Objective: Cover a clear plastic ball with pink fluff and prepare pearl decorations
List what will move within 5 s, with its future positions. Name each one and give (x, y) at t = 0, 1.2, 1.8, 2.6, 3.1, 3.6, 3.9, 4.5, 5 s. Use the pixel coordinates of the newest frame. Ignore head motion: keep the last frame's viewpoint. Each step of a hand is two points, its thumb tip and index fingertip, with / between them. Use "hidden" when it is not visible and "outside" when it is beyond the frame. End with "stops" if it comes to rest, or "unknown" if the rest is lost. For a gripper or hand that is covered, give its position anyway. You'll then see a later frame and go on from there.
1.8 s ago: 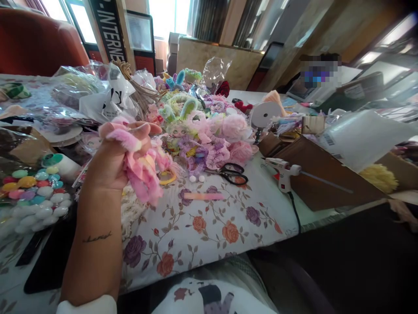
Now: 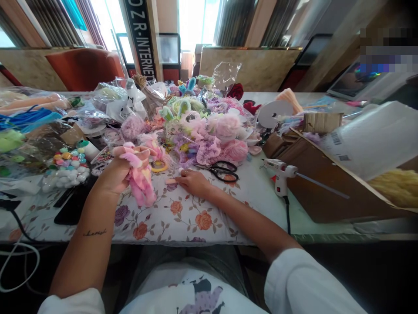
pink and yellow fluffy yarn bundle: (139, 172) (191, 194) (219, 194) (230, 177) (223, 182) (232, 182) (233, 174) (203, 187) (193, 191)
left hand: (150, 153)/(152, 154) (170, 183)/(163, 196) (207, 221)/(211, 206) (229, 204)/(225, 193) (201, 194)/(203, 190) (210, 178)/(210, 164) (211, 174)/(210, 175) (161, 184)/(165, 180) (155, 188)/(162, 185)
right hand: (177, 182)/(175, 182) (206, 186)/(209, 189) (223, 179)/(231, 183) (235, 158)/(235, 164) (242, 165)/(240, 163) (242, 156)/(239, 156) (248, 147)/(242, 146) (228, 167)/(224, 168) (234, 169)/(232, 168)

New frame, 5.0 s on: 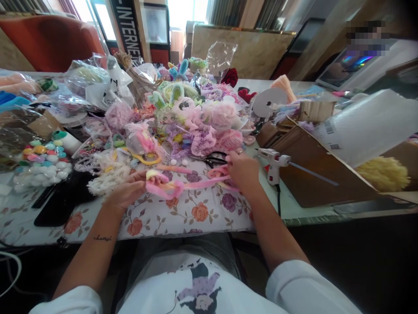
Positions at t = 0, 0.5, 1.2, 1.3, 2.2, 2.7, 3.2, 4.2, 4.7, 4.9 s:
pink and yellow fluffy yarn bundle: (189, 184) (180, 186) (203, 183) (203, 184) (212, 178) (216, 175) (224, 171) (228, 172) (242, 151) (243, 138)
left hand: (148, 183)/(155, 179) (153, 178)/(157, 176) (149, 179)/(148, 180) (160, 185)/(160, 181) (145, 180)/(145, 179) (196, 186)/(197, 180) (155, 188)/(157, 189) (203, 169)/(202, 175) (129, 156)/(131, 171) (153, 172)/(154, 180)
right hand: (230, 160)/(227, 158) (181, 193)/(183, 191) (217, 176)/(217, 175) (212, 177)/(213, 174) (228, 171)/(220, 161) (226, 167)/(219, 153) (235, 163)/(228, 149) (226, 148)/(219, 146) (259, 110)/(246, 120) (277, 78)/(250, 96)

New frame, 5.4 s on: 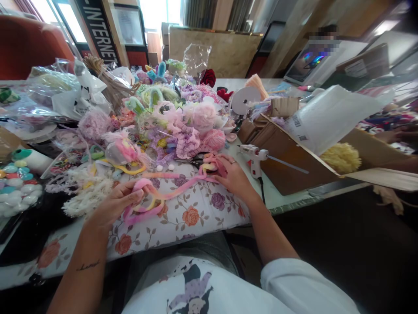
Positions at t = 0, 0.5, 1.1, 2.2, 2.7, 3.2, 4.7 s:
pink and yellow fluffy yarn bundle: (189, 182) (183, 187) (200, 169) (208, 168) (210, 168) (214, 167) (206, 186)
short peach-pink fluffy strip: (161, 175) (161, 175) (161, 175) (161, 175) (157, 179) (177, 177) (164, 173)
left hand: (144, 193)/(146, 194) (158, 184)/(164, 188) (148, 186)/(156, 185) (127, 196)/(124, 202) (149, 184)/(146, 183) (176, 191)/(177, 192) (162, 184)/(164, 178)
right hand: (214, 175)/(212, 159) (207, 171)/(204, 154) (218, 161)/(210, 157) (187, 179)/(185, 182) (186, 181)/(183, 183) (184, 177)/(181, 178) (199, 163)/(194, 161)

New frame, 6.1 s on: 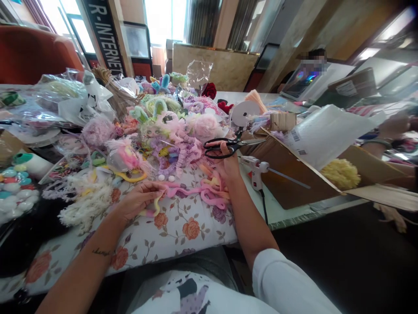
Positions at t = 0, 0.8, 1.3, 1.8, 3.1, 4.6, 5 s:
black scissors: (221, 147) (192, 217) (191, 217) stops
short peach-pink fluffy strip: (167, 185) (156, 185) (155, 186) (155, 186) (156, 187) stops
left hand: (162, 193)/(164, 188) (156, 190)/(162, 182) (157, 193)/(163, 184) (159, 195)/(166, 183) (159, 195)/(165, 188) (163, 201)/(169, 192) (163, 202)/(170, 192)
right hand: (222, 141)/(216, 145) (186, 222)/(196, 230) (185, 221)/(194, 231) (187, 221)/(195, 231) (190, 221)/(197, 231) (184, 224)/(190, 235) (184, 224)/(190, 235)

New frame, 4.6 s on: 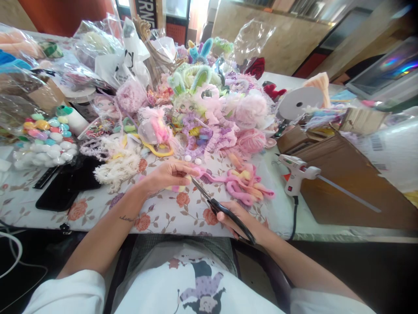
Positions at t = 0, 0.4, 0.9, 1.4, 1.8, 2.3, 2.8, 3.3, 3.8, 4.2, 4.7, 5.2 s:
pink and yellow fluffy yarn bundle: (243, 185) (243, 185) (243, 185) (243, 185) (244, 184) (244, 184) (244, 184) (244, 184) (238, 181) (230, 161) (245, 165) (245, 165)
black scissors: (219, 208) (218, 208) (219, 210) (220, 211) (220, 211) (219, 212) (219, 211) (216, 208) (252, 192) (244, 156) (250, 188) (235, 191)
short peach-pink fluffy strip: (187, 167) (187, 167) (187, 168) (187, 168) (190, 167) (189, 168) (189, 167) (188, 166) (181, 159) (189, 165) stops
cut yellow-pink yarn piece: hidden hidden hidden hidden hidden hidden hidden hidden (172, 182) (186, 196) (179, 193) (182, 195)
left hand: (194, 184)/(199, 175) (193, 184)/(201, 175) (193, 185)/(201, 176) (193, 184)/(200, 174) (195, 189)/(203, 179) (194, 189)/(202, 178) (194, 188)/(202, 176) (193, 185)/(201, 169) (185, 177)/(194, 159) (191, 195)/(203, 180) (190, 188)/(201, 172) (187, 199)/(203, 179)
right hand: (215, 213)/(213, 222) (216, 213)/(214, 223) (218, 215)/(217, 224) (218, 215)/(219, 225) (218, 216)/(217, 225) (214, 216)/(212, 223) (218, 214)/(218, 225) (217, 212)/(219, 226) (243, 191)/(248, 197) (239, 160)/(240, 162) (246, 192)/(245, 188) (208, 187)/(203, 174)

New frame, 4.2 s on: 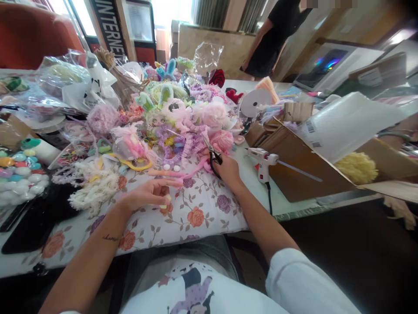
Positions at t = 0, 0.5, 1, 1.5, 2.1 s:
pink and yellow fluffy yarn bundle: (205, 163) (213, 164) (213, 164) (210, 160) (210, 162)
black scissors: (214, 156) (222, 183) (198, 188) stops
cut yellow-pink yarn piece: (166, 203) (158, 202) (161, 204) (140, 193) (135, 178)
left hand: (169, 201)/(181, 185) (167, 195)/(177, 178) (165, 205)/(179, 184) (141, 178)/(143, 176) (130, 187)/(145, 174)
right hand: (213, 161)/(215, 162) (223, 188)/(222, 185) (185, 190)/(179, 180) (211, 152)/(207, 156) (209, 155)/(204, 159)

